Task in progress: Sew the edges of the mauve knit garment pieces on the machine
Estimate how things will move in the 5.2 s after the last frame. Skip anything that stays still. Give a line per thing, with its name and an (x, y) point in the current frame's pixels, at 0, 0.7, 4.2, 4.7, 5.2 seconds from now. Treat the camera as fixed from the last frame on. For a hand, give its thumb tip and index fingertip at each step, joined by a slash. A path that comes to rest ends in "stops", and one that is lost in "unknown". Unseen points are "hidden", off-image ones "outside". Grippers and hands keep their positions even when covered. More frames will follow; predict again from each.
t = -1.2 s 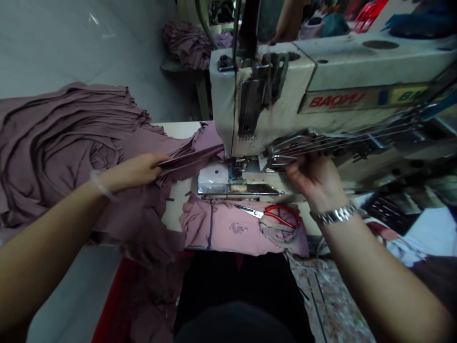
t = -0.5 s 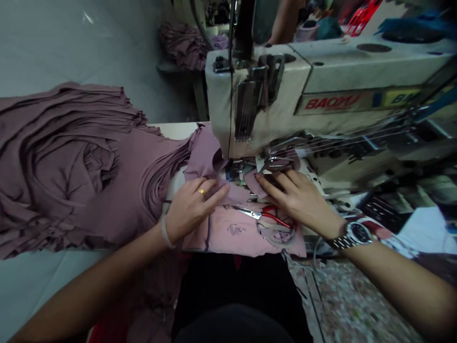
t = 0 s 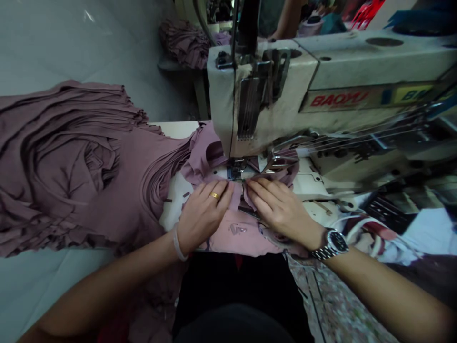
mauve knit garment piece: (207, 164) (207, 163) (210, 137) hidden hidden
mauve knit garment piece: hidden hidden (183, 152) (186, 164) (205, 150)
left hand: (225, 202)/(236, 186) (229, 202)/(237, 185) (177, 166)/(177, 164) (211, 114)/(211, 117) (161, 160)/(161, 163)
right hand: (258, 202)/(247, 193) (248, 204)/(238, 190) unknown

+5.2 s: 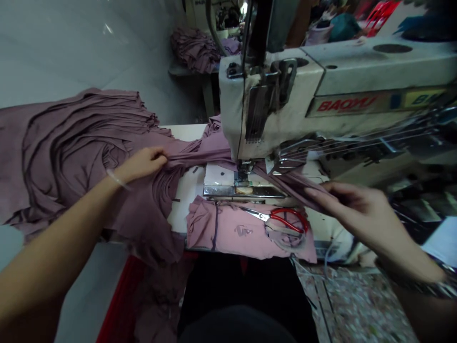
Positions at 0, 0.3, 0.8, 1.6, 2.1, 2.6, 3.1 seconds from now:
mauve knit garment piece: (213, 152) (217, 155) (213, 155) (215, 161) (217, 161) (216, 161) (222, 167)
left hand: (171, 161)/(171, 164) (205, 183)/(203, 181) (134, 147)/(140, 149) (229, 201)/(239, 188) (234, 201)/(241, 188) stops
right hand: (308, 189)/(309, 194) (343, 225)/(353, 227) (296, 206)/(300, 212) (259, 207)/(253, 191) (252, 207)/(244, 191) (249, 203)/(244, 187) (251, 201)/(244, 191)

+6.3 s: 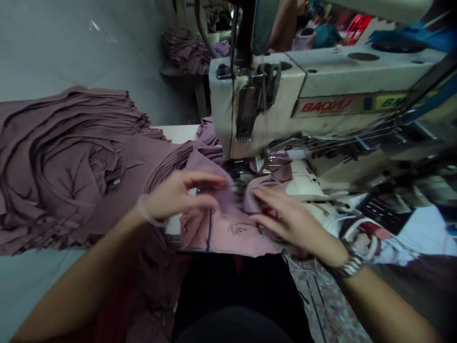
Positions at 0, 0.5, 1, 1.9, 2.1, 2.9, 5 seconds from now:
mauve knit garment piece: (210, 170) (207, 165) (205, 163) (206, 163) (206, 164) (207, 165) (211, 152)
left hand: (210, 187)/(209, 180) (224, 204)/(233, 190) (228, 205)/(237, 187) (227, 203)/(238, 186) (226, 203)/(237, 187) (228, 195)/(235, 182) (196, 112)/(197, 118)
right hand: (271, 204)/(265, 190) (257, 204)/(246, 191) (249, 203)/(243, 187) (247, 204)/(239, 188) (246, 204)/(239, 188) (241, 197)/(236, 180) unknown

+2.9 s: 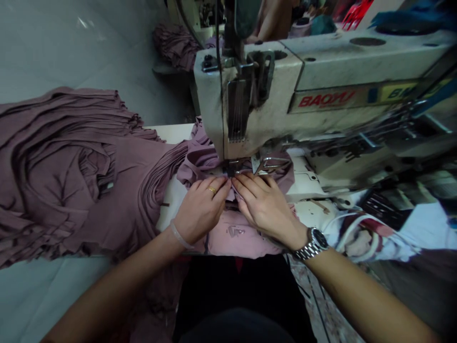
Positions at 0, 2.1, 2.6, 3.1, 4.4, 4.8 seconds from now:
mauve knit garment piece: (203, 166) (207, 152) hidden hidden hidden hidden
mauve knit garment piece: hidden (165, 163) (193, 149) (202, 162) stops
left hand: (224, 198)/(231, 183) (189, 111)/(190, 117) (163, 155)/(157, 159) (175, 157)/(168, 165) (219, 201)/(231, 189) (226, 202)/(235, 188)

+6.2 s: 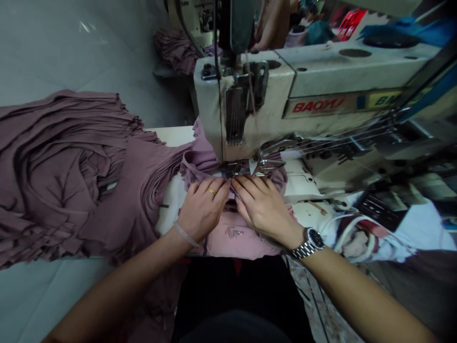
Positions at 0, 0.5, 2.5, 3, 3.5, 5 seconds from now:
left hand: (226, 197)/(230, 182) (225, 200)/(230, 192) (154, 174)/(149, 175) (221, 202)/(230, 189) (219, 202)/(228, 195) (225, 204)/(232, 188)
right hand: (237, 199)/(231, 181) (238, 201)/(231, 193) (317, 172)/(312, 175) (258, 203)/(243, 189) (256, 207)/(244, 193) (242, 206)/(235, 190)

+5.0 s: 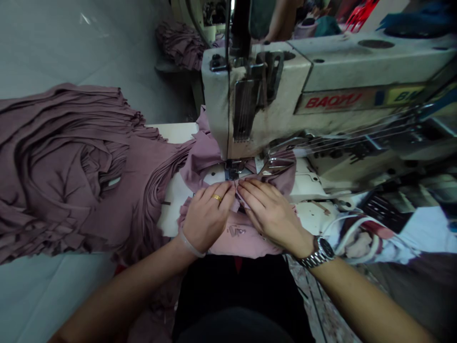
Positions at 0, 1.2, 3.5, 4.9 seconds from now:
left hand: (228, 203)/(235, 187) (228, 199)/(234, 190) (148, 136)/(146, 138) (179, 183)/(178, 182)

